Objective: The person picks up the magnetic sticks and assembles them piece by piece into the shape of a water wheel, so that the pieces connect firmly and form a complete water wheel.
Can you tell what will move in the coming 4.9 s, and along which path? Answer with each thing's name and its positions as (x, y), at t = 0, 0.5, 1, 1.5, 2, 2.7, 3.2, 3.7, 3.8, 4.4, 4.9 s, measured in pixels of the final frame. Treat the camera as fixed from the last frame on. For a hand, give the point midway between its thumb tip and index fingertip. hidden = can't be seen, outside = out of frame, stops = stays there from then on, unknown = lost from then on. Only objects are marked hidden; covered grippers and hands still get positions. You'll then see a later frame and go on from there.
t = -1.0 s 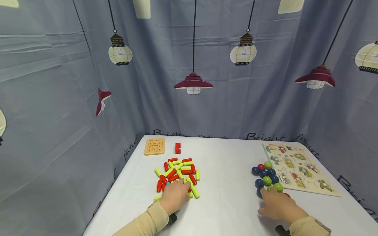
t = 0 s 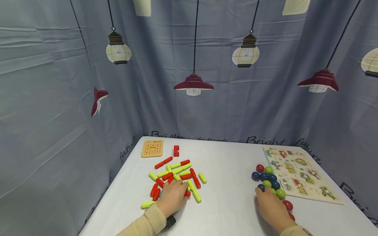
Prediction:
dark blue magnetic ball: (259, 194) (229, 191) (226, 189) (225, 191) (223, 191) (222, 190) (227, 186) (226, 187) stops
red magnetic stick: (187, 193) (212, 194) (217, 192) (218, 201) (218, 202) (220, 204) (228, 201) stops
yellow-green magnetic stick: (203, 178) (203, 178) (203, 178) (204, 177) (203, 182) (214, 188) (216, 186) (215, 188) (215, 189) (214, 190) (215, 193)
red magnetic stick: (197, 183) (197, 183) (197, 183) (197, 183) (197, 183) (197, 183) (197, 183) (197, 185) (198, 184) (200, 181) (209, 182)
red magnetic stick: (193, 173) (193, 173) (193, 173) (193, 173) (193, 173) (193, 173) (193, 173) (193, 171) (192, 170) (199, 171) (199, 168)
left hand: (191, 196) (214, 196) (222, 195) (209, 184) (209, 185) (218, 190) (201, 178) (202, 182) (202, 182) (202, 180) (212, 183)
right hand: (262, 198) (231, 190) (227, 189) (226, 190) (224, 190) (223, 189) (228, 186) stops

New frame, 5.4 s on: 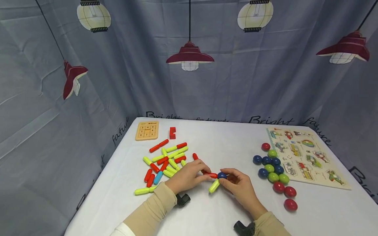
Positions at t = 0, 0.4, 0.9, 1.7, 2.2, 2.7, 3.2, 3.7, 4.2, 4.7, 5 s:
dark blue magnetic ball: (222, 176) (220, 178) (219, 180) (219, 179) (222, 178) (219, 179) (216, 182) (218, 181) (216, 181) stops
red magnetic stick: (229, 185) (231, 182) (229, 184) (229, 183) (230, 179) (227, 176) (224, 174) (224, 173) (218, 171) (212, 173) (211, 174)
yellow-green magnetic stick: (214, 186) (218, 191) (218, 193) (219, 194) (224, 191) (225, 192) (224, 191) (227, 188) (230, 185) (226, 184) (223, 184)
red magnetic stick: (211, 175) (209, 182) (209, 185) (209, 187) (213, 185) (213, 190) (214, 194) (215, 195) (221, 194) stops
red magnetic stick: (196, 157) (198, 163) (200, 170) (208, 175) (211, 176) (209, 181) (206, 187) (207, 187) (210, 192) (212, 197) (212, 197)
yellow-green magnetic stick: (187, 174) (187, 174) (187, 174) (194, 174) (195, 174) (200, 170) (209, 177) (207, 177) (205, 182) (205, 189) (204, 189)
yellow-green magnetic stick: hidden hidden hidden hidden hidden hidden (188, 161) (191, 165) (194, 167) (207, 178) (207, 179)
left hand: (214, 173) (202, 164) (206, 172) (212, 176) (197, 175) (201, 173) (210, 179) (194, 166) (196, 168) (210, 179) (209, 180)
right hand: (223, 176) (223, 178) (221, 180) (222, 179) (234, 171) (223, 179) (221, 180) (221, 181) (222, 179) (221, 181) (228, 175)

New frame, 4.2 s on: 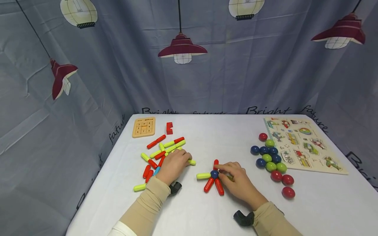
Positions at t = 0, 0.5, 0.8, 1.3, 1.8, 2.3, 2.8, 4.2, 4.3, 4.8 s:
red magnetic stick: (216, 165) (210, 167) (209, 167) (209, 166) (207, 167) (206, 164) (206, 162) hidden hidden hidden
yellow-green magnetic stick: (229, 177) (224, 177) (221, 176) (224, 176) (222, 177) (222, 173) (221, 171) (217, 166) stops
red magnetic stick: (219, 187) (221, 187) (221, 187) (221, 188) (219, 188) (219, 185) (218, 183) (220, 177) stops
red magnetic stick: (209, 185) (211, 190) (211, 190) (211, 190) (209, 192) (209, 188) (209, 187) (216, 185) (217, 184) (216, 181)
yellow-green magnetic stick: (203, 176) (203, 183) (202, 183) (203, 186) hidden hidden hidden (205, 186) (206, 185) (205, 182)
yellow-green magnetic stick: (191, 162) (205, 172) (205, 172) hidden hidden hidden hidden hidden hidden hidden
dark blue magnetic ball: (260, 163) (260, 163) (260, 163) (261, 161) (260, 161) (240, 167) (232, 168) (222, 159) stops
green magnetic ball: (270, 167) (270, 167) (270, 167) (270, 167) (270, 167) (270, 167) (270, 167) (261, 166) (254, 165) (232, 175)
left hand: (194, 163) (208, 173) (208, 174) (217, 177) (218, 180) (218, 178) (217, 176) (217, 174) (217, 173) (216, 171)
right hand: (220, 172) (219, 174) (226, 168) (260, 163) (258, 163) (241, 166) (236, 166) (261, 166) (254, 167) (235, 176)

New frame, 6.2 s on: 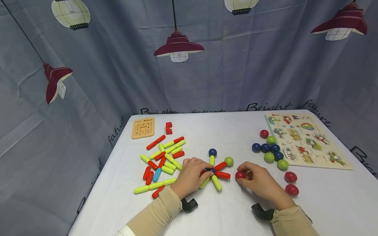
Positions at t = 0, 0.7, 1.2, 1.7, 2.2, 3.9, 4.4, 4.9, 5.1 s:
red magnetic stick: hidden hidden (205, 177) hidden hidden (215, 184) stops
red magnetic stick: (220, 167) (219, 164) (219, 165) (218, 166) (217, 165) (208, 161) stops
red magnetic stick: (223, 175) (222, 174) (224, 174) (225, 174) (224, 172) (216, 162) stops
yellow-green magnetic stick: (217, 184) (217, 181) (222, 183) (223, 184) (224, 181) (224, 169) stops
yellow-green magnetic stick: (204, 182) (204, 182) (209, 187) (211, 189) (212, 188) (223, 181) stops
dark blue magnetic ball: (213, 153) (210, 152) (206, 155) (204, 157) (202, 156) hidden hidden hidden hidden
green magnetic ball: (229, 161) (227, 159) (223, 158) (222, 158) (220, 157) (203, 154) stops
red magnetic ball: (240, 176) (235, 176) (235, 173) (236, 172) (234, 169) (219, 153) stops
green magnetic ball: (269, 157) (269, 157) (267, 158) (266, 160) (256, 167) (234, 166) stops
red magnetic ball: (292, 190) (292, 190) (292, 190) (292, 190) (292, 190) (270, 189) (234, 188) stops
right hand: (242, 177) (237, 176) (268, 157) (268, 159) (258, 166) (263, 191) (236, 190) (296, 175) (287, 178)

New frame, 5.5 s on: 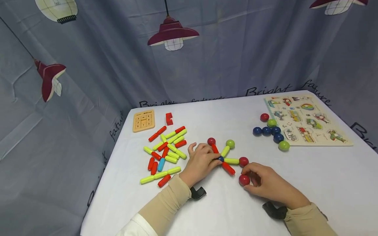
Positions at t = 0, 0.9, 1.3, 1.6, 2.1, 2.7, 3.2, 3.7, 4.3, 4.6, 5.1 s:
yellow-green magnetic stick: hidden (211, 161) (215, 160) (214, 160) (214, 159) (214, 161) (214, 161) (216, 161) (218, 165) (218, 167) (217, 170)
red magnetic stick: (211, 150) (212, 152) (215, 151) (215, 151) (216, 151) (215, 151) (215, 151) (216, 152) (214, 155) (214, 157) (213, 160)
red magnetic stick: (215, 149) (219, 149) (222, 147) (222, 146) (222, 147) (223, 147) (222, 147) (222, 147) (219, 148) (218, 150) (216, 153)
dark blue magnetic ball: hidden hidden (204, 163) (203, 162) (204, 162) (203, 164) (203, 166) (205, 165) (209, 173) (209, 175) (209, 179)
green magnetic ball: (204, 144) (203, 147) (206, 146) (207, 146) (206, 145) (207, 144) (206, 145) (206, 146) (203, 152) (203, 154) (201, 158)
red magnetic ball: (211, 142) (217, 140) (219, 139) (219, 138) (220, 138) (222, 139) (220, 139) (220, 138) (213, 141) (213, 143) (210, 146)
green magnetic ball: (230, 144) (235, 144) (238, 143) (238, 142) (239, 142) (239, 144) (238, 143) (238, 142) (230, 140) (230, 142) (228, 143)
red magnetic ball: (245, 180) (232, 182) (237, 180) (236, 179) (237, 179) (234, 180) (235, 180) (238, 179) (244, 177) (244, 179) (243, 181)
yellow-green magnetic stick: (181, 155) (181, 155) (184, 153) (186, 152) (199, 150) (205, 153) (205, 155) (206, 155) (207, 162) (206, 164) (205, 168)
yellow-green magnetic stick: hidden hidden hidden hidden hidden (175, 145) (175, 145) (175, 145) (177, 145) (178, 145) (191, 143)
left hand: (225, 160) (218, 161) (197, 150) (189, 151) (203, 151) (213, 152) (209, 152) (211, 160) (191, 144) (183, 145) (197, 145)
right hand: (248, 182) (235, 162) (230, 160) (230, 159) (230, 159) (229, 160) (229, 159) (229, 159) (231, 160) (230, 162) (227, 166)

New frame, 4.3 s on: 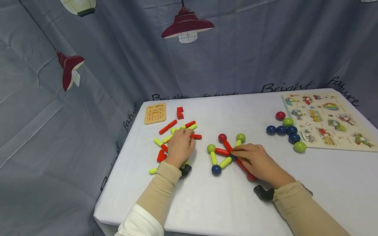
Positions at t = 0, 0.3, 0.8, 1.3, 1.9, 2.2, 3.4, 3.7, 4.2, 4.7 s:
dark blue magnetic ball: (233, 156) (233, 158) (232, 161) (231, 160) (231, 159) (231, 159) (229, 165) stops
yellow-green magnetic stick: (226, 163) (225, 165) (225, 168) (226, 169) (228, 169) (229, 169) (232, 177) (232, 177) (234, 176) (235, 174)
red magnetic stick: (222, 152) (222, 154) (220, 157) (220, 160) (220, 160) (220, 161) (220, 171) (220, 171) stops
red magnetic stick: (227, 146) (227, 148) (225, 150) (221, 152) (223, 151) (222, 151) (217, 159) stops
yellow-green magnetic stick: (238, 144) (237, 146) (235, 148) (231, 147) (231, 146) (231, 147) (224, 153) stops
dark blue magnetic ball: (216, 170) (216, 172) (215, 176) (221, 180) (224, 182) (225, 182) (235, 190) (236, 191) (239, 190) (241, 187)
green magnetic ball: (211, 149) (211, 150) (209, 154) (208, 161) (208, 163) (208, 163) (210, 178) (210, 179) (212, 180) (214, 179)
red magnetic ball: (222, 138) (222, 140) (219, 143) (214, 145) (215, 143) (215, 143) (205, 150) (205, 151) (206, 154) (207, 156)
green magnetic ball: (240, 138) (240, 140) (237, 141) (230, 140) (230, 139) (230, 139) (221, 144) stops
yellow-green magnetic stick: (214, 159) (213, 160) (212, 164) (213, 169) (215, 171) (216, 171) (222, 184) (223, 185) (225, 185) (227, 183)
yellow-green magnetic stick: (185, 140) (186, 140) (200, 139) (209, 147) (211, 149) (211, 154) (208, 166) stops
red magnetic stick: (196, 137) (196, 137) (196, 137) (196, 137) (196, 137) (196, 137) (213, 147) stops
left hand: (199, 139) (191, 140) (206, 141) (215, 150) (215, 152) (214, 148) (217, 147) (219, 149) (218, 150) (197, 138)
right hand: (239, 158) (239, 160) (236, 164) (235, 163) (236, 162) (235, 163) stops

